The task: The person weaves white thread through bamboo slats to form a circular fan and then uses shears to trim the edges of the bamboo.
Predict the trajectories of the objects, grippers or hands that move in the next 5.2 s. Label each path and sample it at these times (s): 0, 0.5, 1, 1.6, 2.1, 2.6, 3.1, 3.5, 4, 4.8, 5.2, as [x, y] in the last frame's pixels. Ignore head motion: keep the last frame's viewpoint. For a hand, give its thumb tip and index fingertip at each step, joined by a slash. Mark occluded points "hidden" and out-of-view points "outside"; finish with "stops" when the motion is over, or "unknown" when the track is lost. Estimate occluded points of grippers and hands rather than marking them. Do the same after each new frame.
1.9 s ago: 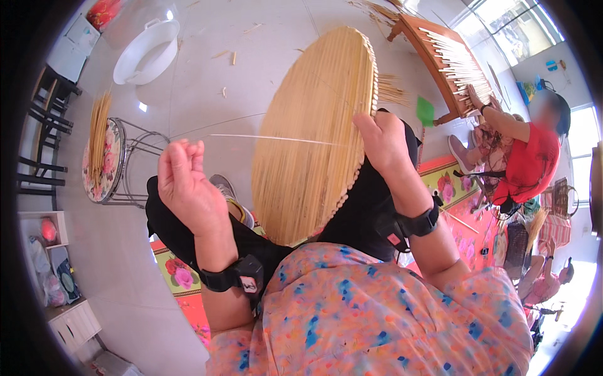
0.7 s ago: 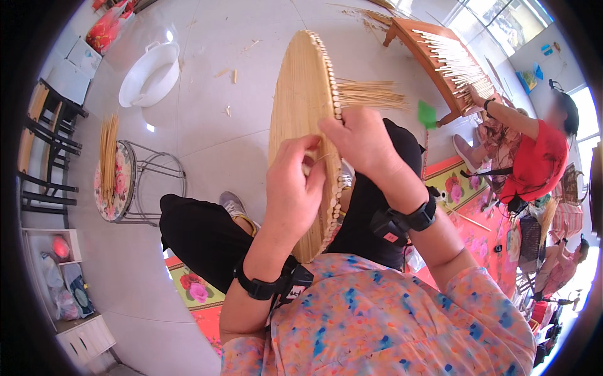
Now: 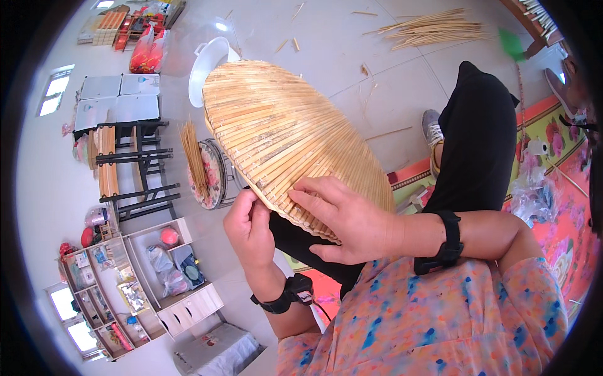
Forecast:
round woven bamboo fan: [292, 146] [294, 134] [298, 122] [296, 125] [297, 121] [331, 110] [366, 99] [372, 102] [371, 95] [365, 94] [365, 94]
white thread: hidden hidden [264, 201] [246, 199] [244, 195] [306, 167] [310, 156] [340, 136] [355, 127] [333, 112] [331, 89]
long metal needle: hidden hidden hidden hidden hidden hidden [313, 179] [316, 180] [316, 180] [316, 180] [322, 133]
green-handled shears: hidden hidden hidden hidden hidden hidden hidden [331, 254] [338, 248] [257, 225] [383, 155]
left hand: [260, 196]/[267, 192] [274, 194]/[276, 190] [234, 213]/[259, 216] [218, 192]/[244, 211] [216, 193]/[245, 208] [273, 184]/[276, 186] [283, 172]/[275, 172] [314, 234]/[312, 234] [352, 250]/[349, 251] [299, 230]/[290, 215] [403, 206]/[382, 187]
right hand: [316, 246]/[295, 192] [304, 220]/[302, 180] [304, 206]/[294, 162] [298, 213]/[295, 166] [306, 211]/[309, 174] [348, 167]/[349, 130] [359, 125]/[341, 124] [375, 89]/[353, 87] [395, 82]/[372, 76] [347, 72]/[345, 65] [337, 53]/[335, 43]

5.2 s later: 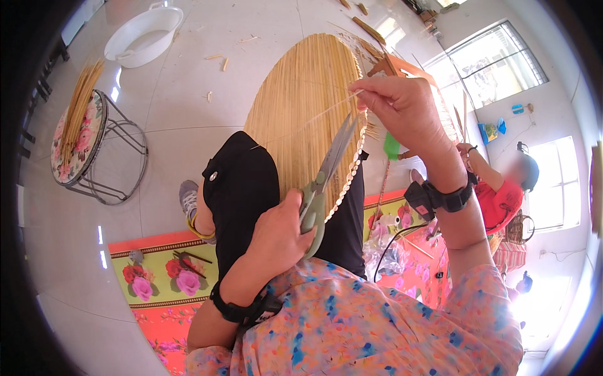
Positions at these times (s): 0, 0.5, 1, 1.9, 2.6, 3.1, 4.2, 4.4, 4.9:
white thread: [325, 112] [334, 109] [340, 105] [436, 109] [433, 159] [438, 185] [360, 177] [357, 179] hidden
long metal needle: [264, 144] [296, 134] [316, 134] [394, 119] [365, 162] [335, 222] [245, 219] [253, 218] hidden
green-handled shears: [320, 180] [332, 167] [333, 167] [155, 286] hidden hidden hidden hidden hidden
left hand: [319, 230]/[300, 211] [321, 210]/[306, 197] [322, 208]/[309, 192] [170, 282]/[169, 282] [147, 201]/[140, 192] [358, 248]/[360, 240] [328, 216]/[329, 210] [336, 218]/[337, 212] [301, 170]/[304, 166]
right hand: [359, 95]/[357, 88] [364, 95]/[362, 88] [357, 94]/[352, 86] [451, 110]/[440, 104] [435, 157]/[429, 147] [437, 180]/[436, 173] [356, 221]/[357, 211] [357, 223]/[353, 217] [371, 230]/[368, 233]

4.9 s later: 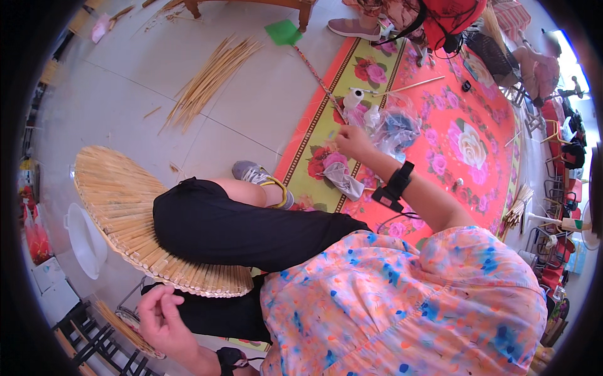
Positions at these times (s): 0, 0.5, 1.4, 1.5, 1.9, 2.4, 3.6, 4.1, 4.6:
round woven bamboo fan: [146, 224] [146, 224] [146, 224] [143, 223] [149, 220] [125, 235] [150, 253] [147, 254] [156, 264]
left hand: [165, 294]/[164, 288] [155, 311]/[154, 305] [169, 260]/[121, 253] [164, 241]/[119, 236] [152, 239]/[117, 228] [120, 297]/[90, 277] [114, 266]/[104, 260] [104, 270]/[104, 273] [112, 280]/[122, 290]
right hand: [335, 141]/[336, 145] [348, 172]/[349, 174] [347, 170]/[349, 167] [346, 170]/[349, 167] [341, 163]/[344, 155] [280, 106]/[282, 82] [118, 239]/[114, 216] [120, 253]/[115, 235] [137, 269]/[125, 257]

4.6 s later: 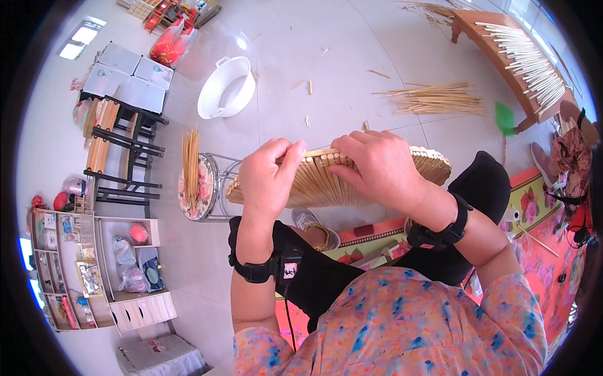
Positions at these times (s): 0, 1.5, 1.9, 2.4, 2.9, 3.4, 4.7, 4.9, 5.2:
round woven bamboo fan: [334, 177] [300, 138] [302, 141] [293, 140] [293, 138] [301, 135] [310, 138] [314, 135] [318, 133]
left hand: [299, 145]/[290, 158] [281, 237]/[262, 194] [272, 243]/[269, 205] [296, 240]/[287, 215] [316, 248]/[303, 215] [298, 238]/[289, 210] [290, 236]/[295, 215] [299, 232]/[298, 214] [302, 231]/[302, 214]
right hand: [337, 166]/[343, 149] [402, 181]/[371, 167] [390, 205]/[369, 179] [388, 208]/[367, 180] [394, 207]/[371, 177] [392, 208]/[374, 174] [400, 213]/[388, 168] [402, 212]/[391, 169] [405, 213]/[392, 170]

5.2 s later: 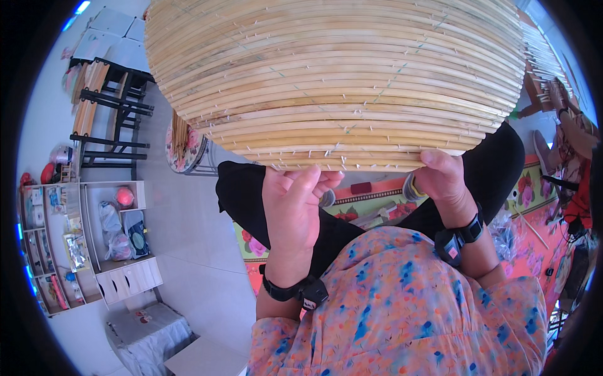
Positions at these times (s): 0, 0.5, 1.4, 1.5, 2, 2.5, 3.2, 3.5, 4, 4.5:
round woven bamboo fan: [334, 58] [338, 58] [395, 24] [393, 28] [369, 31] [366, 60] [356, 71] [351, 71] stops
left hand: [308, 166]/[308, 147] [311, 177]/[309, 163] [288, 173]/[284, 163] [284, 171]/[280, 164] [291, 190]/[284, 178] [297, 184]/[280, 162] [333, 180]/[315, 140] [326, 185]/[319, 165] [327, 186]/[333, 182] [322, 185]/[318, 181]
right hand: [424, 156]/[408, 113] [438, 155]/[424, 108] [380, 148]/[367, 111] [374, 148]/[362, 112] [363, 150]/[356, 121] [433, 156]/[421, 121] [433, 159]/[415, 123] [436, 157]/[417, 120] [435, 159]/[414, 119] [430, 158]/[413, 118]

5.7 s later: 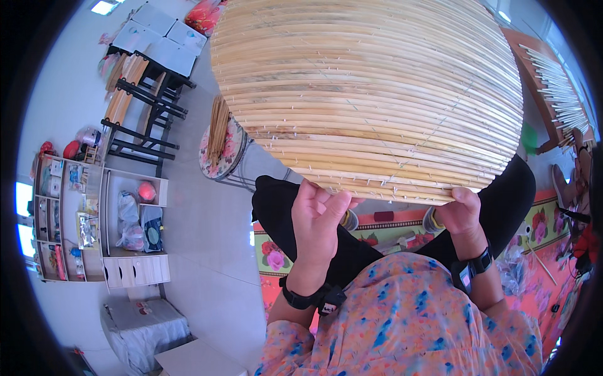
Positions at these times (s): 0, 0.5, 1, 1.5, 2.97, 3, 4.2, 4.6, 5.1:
round woven bamboo fan: [369, 89] [363, 87] [361, 85] [361, 91] [359, 92] [356, 89] [352, 87] [351, 92] [349, 97]
left hand: [345, 190]/[336, 173] [303, 180]/[307, 157] [292, 182]/[294, 164] [301, 185]/[298, 167] [275, 187]/[262, 158] [278, 189]/[264, 160] [197, 178]/[225, 150] [207, 168]/[221, 153] [212, 175]/[223, 155]
right hand: [457, 193]/[441, 156] [463, 196]/[449, 159] [461, 200]/[449, 162] [467, 201]/[451, 166] [506, 186]/[488, 161] [505, 181]/[487, 158] [523, 157]/[508, 143] [530, 151]/[513, 139] [536, 145]/[520, 135]

